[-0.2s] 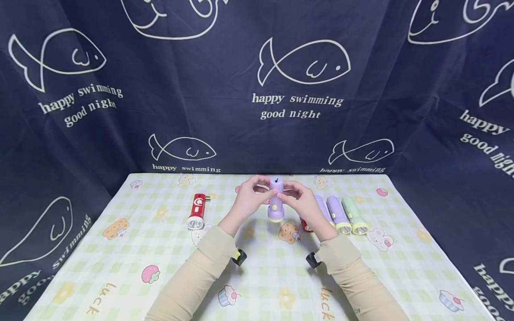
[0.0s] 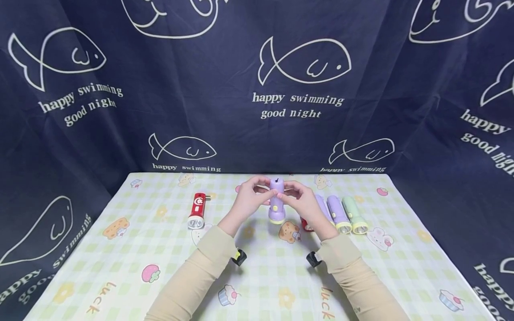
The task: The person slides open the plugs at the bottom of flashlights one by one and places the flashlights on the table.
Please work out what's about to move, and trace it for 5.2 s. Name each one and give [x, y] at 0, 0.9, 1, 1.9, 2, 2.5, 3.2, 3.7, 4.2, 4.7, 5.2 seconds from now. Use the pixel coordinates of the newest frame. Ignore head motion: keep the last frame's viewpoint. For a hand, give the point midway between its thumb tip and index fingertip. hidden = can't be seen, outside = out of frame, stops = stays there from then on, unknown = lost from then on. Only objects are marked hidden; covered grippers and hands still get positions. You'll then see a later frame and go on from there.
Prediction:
left hand: [279, 187] [281, 185] [281, 185] [280, 183] [279, 183] [279, 187] [279, 193] [278, 191] [277, 195] [278, 196] [279, 198]

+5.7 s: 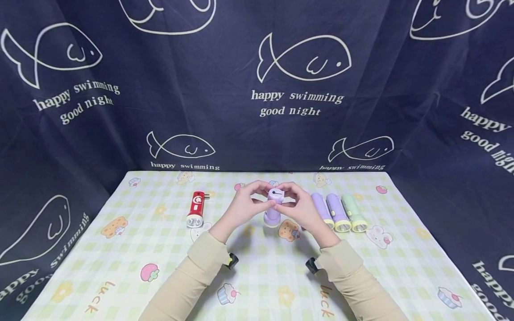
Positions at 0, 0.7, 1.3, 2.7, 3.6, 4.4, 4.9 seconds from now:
left hand: [279, 196] [276, 192] [276, 194] [274, 191] [274, 194] [274, 193] [273, 187]

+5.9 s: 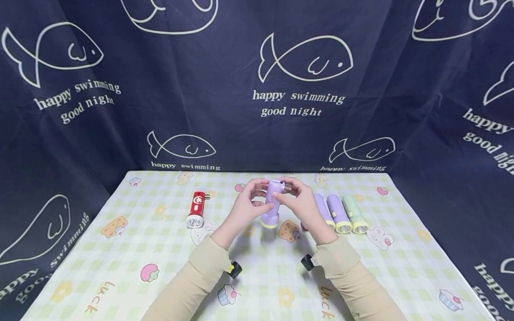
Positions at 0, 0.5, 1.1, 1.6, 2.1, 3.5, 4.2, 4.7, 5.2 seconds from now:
purple flashlight with yellow rim: [273, 203] [271, 205] [269, 205] [262, 196] [258, 192] [249, 182] [238, 182] [231, 189] [227, 197]
left hand: [275, 194] [275, 196] [272, 195] [264, 187] [259, 181] [247, 193] [236, 191] [230, 198] [224, 204]
right hand: [280, 187] [279, 189] [277, 189] [272, 195] [266, 200] [255, 191] [244, 189] [237, 196] [233, 203]

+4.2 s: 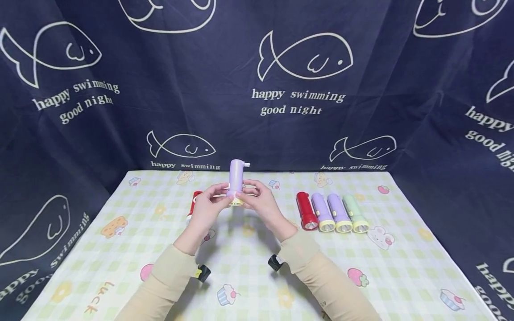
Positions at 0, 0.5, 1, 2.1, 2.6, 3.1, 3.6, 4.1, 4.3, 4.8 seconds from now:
purple flashlight with yellow rim: [236, 182] [230, 189] [225, 197] [221, 206] [221, 206] [221, 207] [220, 207] stops
left hand: [236, 191] [229, 198] [224, 204] [224, 214] [222, 216] [220, 215] [222, 207] [241, 197] [250, 193] [267, 194]
right hand: [244, 188] [236, 196] [233, 203] [228, 213] [229, 213] [229, 215] [239, 209] [253, 201] [260, 197] [283, 190]

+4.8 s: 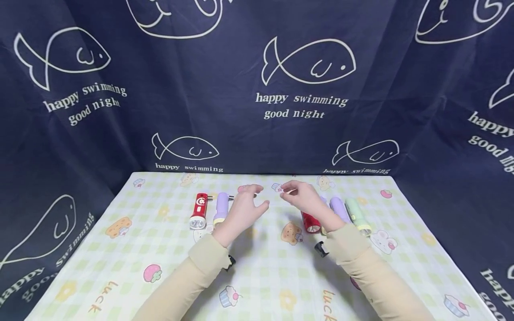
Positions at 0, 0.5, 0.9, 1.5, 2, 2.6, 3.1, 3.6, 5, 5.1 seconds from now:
all-red flashlight: [310, 217] [310, 217] [310, 217] [309, 213] [308, 213] [308, 213] [308, 213] [305, 212] [294, 204] [294, 204]
left hand: [270, 196] [286, 203] [294, 208] [302, 208] [309, 208] [310, 211] [310, 212] [308, 208] [297, 200] [297, 200]
right hand: [286, 192] [304, 194] [311, 201] [312, 206] [312, 203] [310, 208] [309, 208] [310, 203] [304, 195] [304, 194]

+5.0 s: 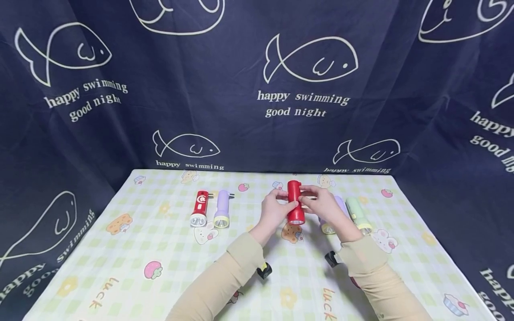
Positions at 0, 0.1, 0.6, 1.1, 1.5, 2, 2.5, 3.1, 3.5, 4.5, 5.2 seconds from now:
all-red flashlight: [295, 202] [295, 202] [292, 199] [292, 199] [292, 200] [290, 200] [287, 203] stops
left hand: [298, 199] [297, 199] [294, 196] [295, 197] [295, 198] [292, 195] [290, 189] [290, 189] [291, 189] [290, 195] [289, 194]
right hand: [305, 193] [305, 193] [303, 190] [301, 188] [300, 188] [299, 189] [295, 192] [294, 196] stops

